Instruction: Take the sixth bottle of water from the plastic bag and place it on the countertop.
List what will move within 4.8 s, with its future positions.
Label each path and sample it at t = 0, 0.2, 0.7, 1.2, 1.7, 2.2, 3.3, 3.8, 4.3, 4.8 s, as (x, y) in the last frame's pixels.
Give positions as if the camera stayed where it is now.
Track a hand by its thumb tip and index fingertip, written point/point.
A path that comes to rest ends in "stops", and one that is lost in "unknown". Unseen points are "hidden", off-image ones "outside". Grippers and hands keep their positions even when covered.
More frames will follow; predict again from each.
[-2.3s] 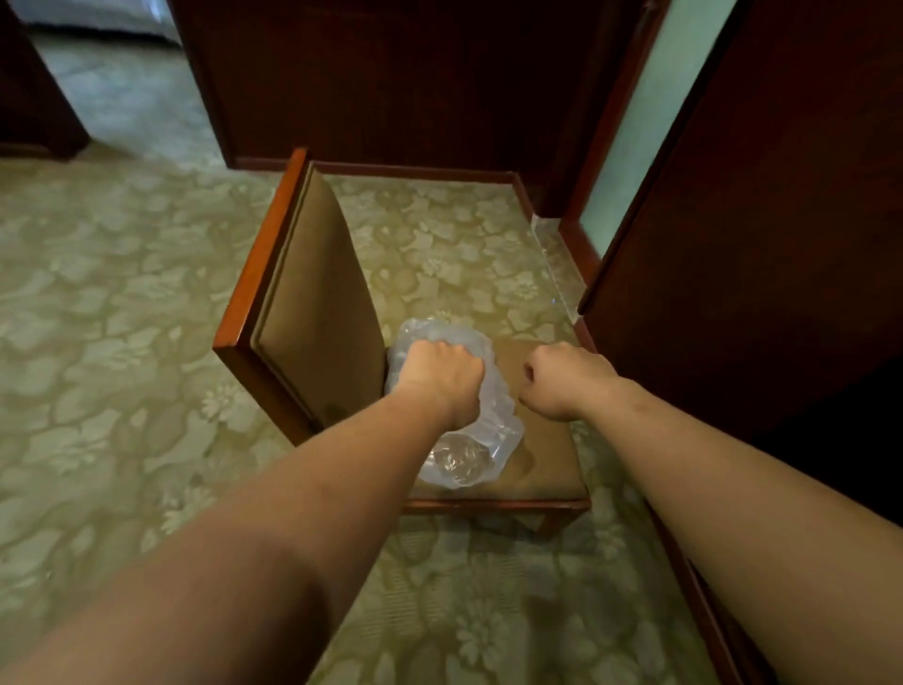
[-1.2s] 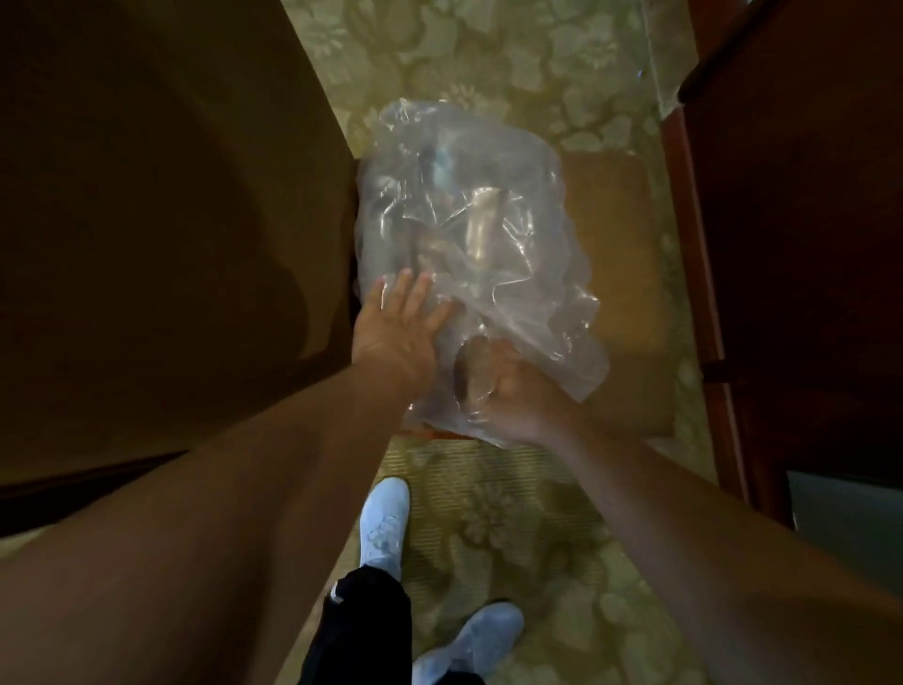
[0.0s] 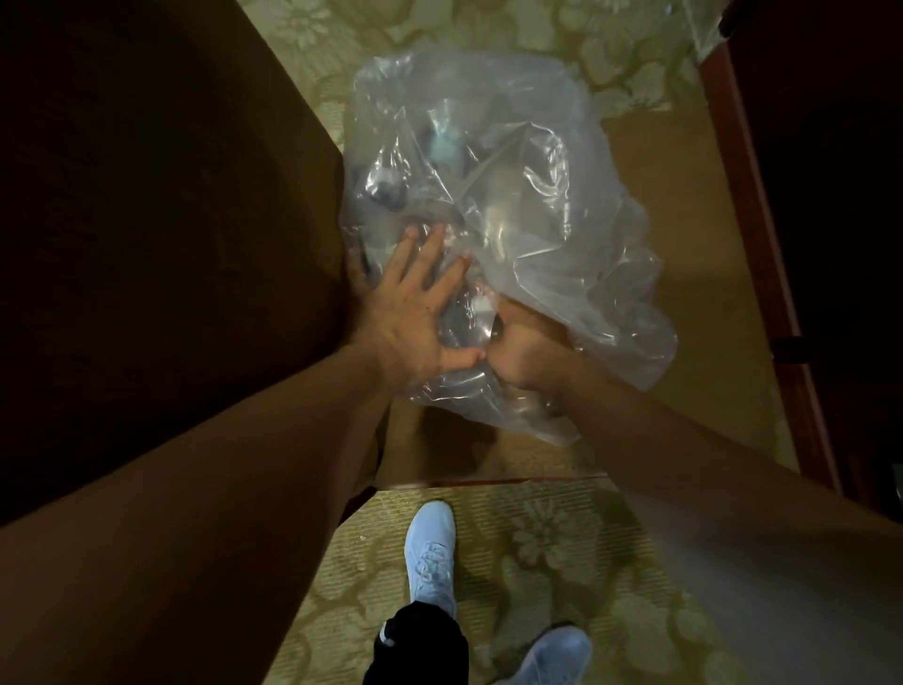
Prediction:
clear plastic bag: (497, 237) (522, 271) (557, 384) (620, 638) (620, 638) (620, 638) hidden hidden hidden hidden
white-capped water bottle: (505, 240) (510, 301) (541, 442) (638, 648) hidden hidden hidden hidden hidden hidden
left hand: (487, 347)/(469, 242) (486, 403)/(482, 281) (498, 560)/(510, 450) (592, 684)/(577, 512) unknown
right hand: (479, 331)/(472, 291) (492, 369)/(487, 326) (558, 524)/(550, 490) outside unknown

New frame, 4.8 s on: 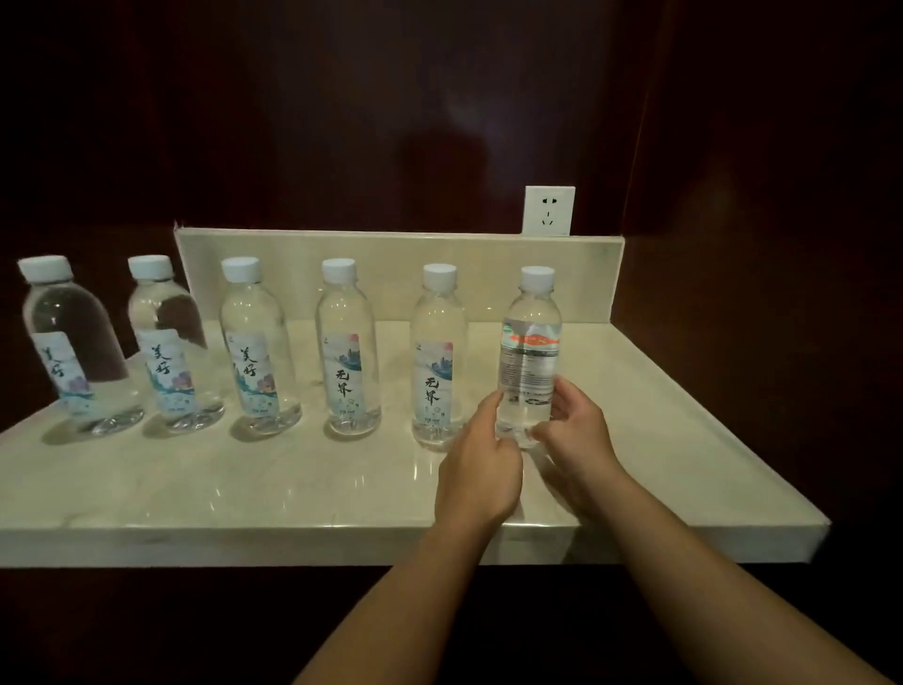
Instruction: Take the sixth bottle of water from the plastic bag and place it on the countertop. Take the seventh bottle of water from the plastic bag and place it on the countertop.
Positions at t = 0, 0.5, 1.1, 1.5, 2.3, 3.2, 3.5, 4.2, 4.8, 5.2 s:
left hand: (505, 425)/(507, 376) (501, 443)/(500, 378) (504, 443)/(508, 379) (504, 449)/(515, 380) (501, 441)/(502, 375) (482, 507)/(480, 488) (433, 562)/(427, 527) unknown
right hand: (523, 438)/(525, 377) (518, 435)/(536, 385) (515, 430)/(532, 381) (526, 426)/(543, 381) (510, 435)/(533, 390) (564, 508)/(564, 498) (562, 575)/(558, 550) unknown

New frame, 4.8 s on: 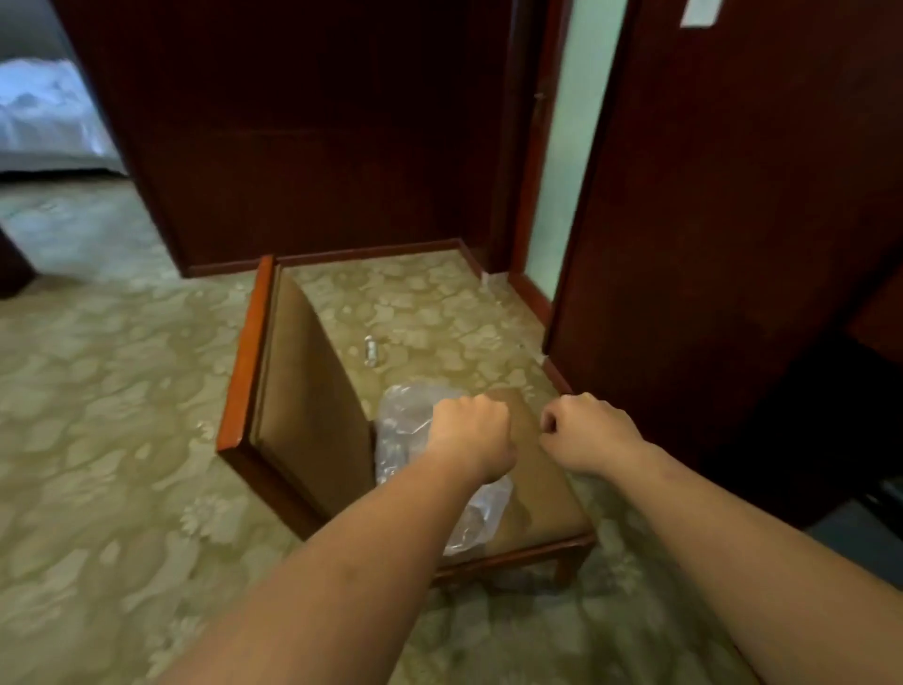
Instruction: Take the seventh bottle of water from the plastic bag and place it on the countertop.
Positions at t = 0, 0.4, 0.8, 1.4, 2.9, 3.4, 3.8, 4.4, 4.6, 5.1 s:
clear plastic bag: (430, 455) (430, 455) (430, 455) (425, 444) (440, 440) (450, 456) (469, 462) (448, 463) stops
white-capped water bottle: hidden hidden hidden (411, 462) (420, 460) (456, 495) (490, 502) (499, 504) (500, 495) (523, 431)
left hand: (507, 428)/(495, 423) (441, 490)/(437, 481) (429, 517)/(428, 500) (402, 480)/(376, 457) (403, 458)/(390, 461) (412, 476)/(388, 477) (444, 521)/(443, 472) (481, 529)/(462, 505) (475, 509)/(477, 504) (512, 432)/(540, 438)
right hand: (541, 429)/(539, 432) (482, 485)/(487, 488) (468, 526)/(462, 536) (421, 513)/(425, 483) (420, 479)/(420, 478) (442, 488)/(448, 489) (469, 503)/(481, 493) (521, 473)/(521, 492) (528, 472)/(527, 489) (531, 458)/(531, 457)

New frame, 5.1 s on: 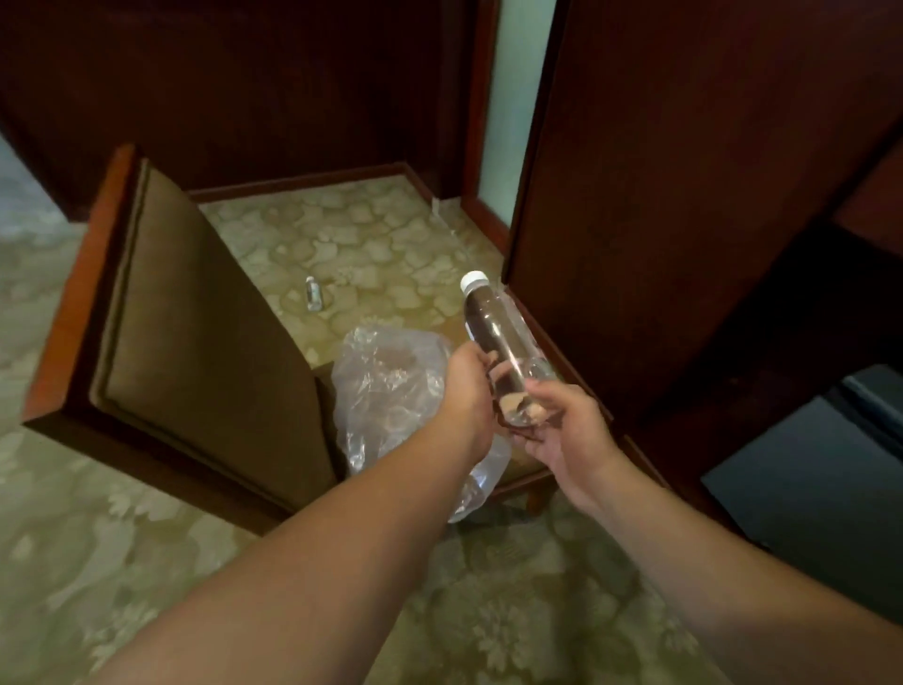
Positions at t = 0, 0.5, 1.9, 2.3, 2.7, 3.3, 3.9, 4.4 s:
white-capped water bottle: (504, 350) outside hidden hidden hidden hidden hidden hidden
left hand: (488, 355)/(526, 357) outside/(849, 210) unknown
right hand: (516, 384)/(513, 383) outside/(847, 279) outside outside outside outside outside outside

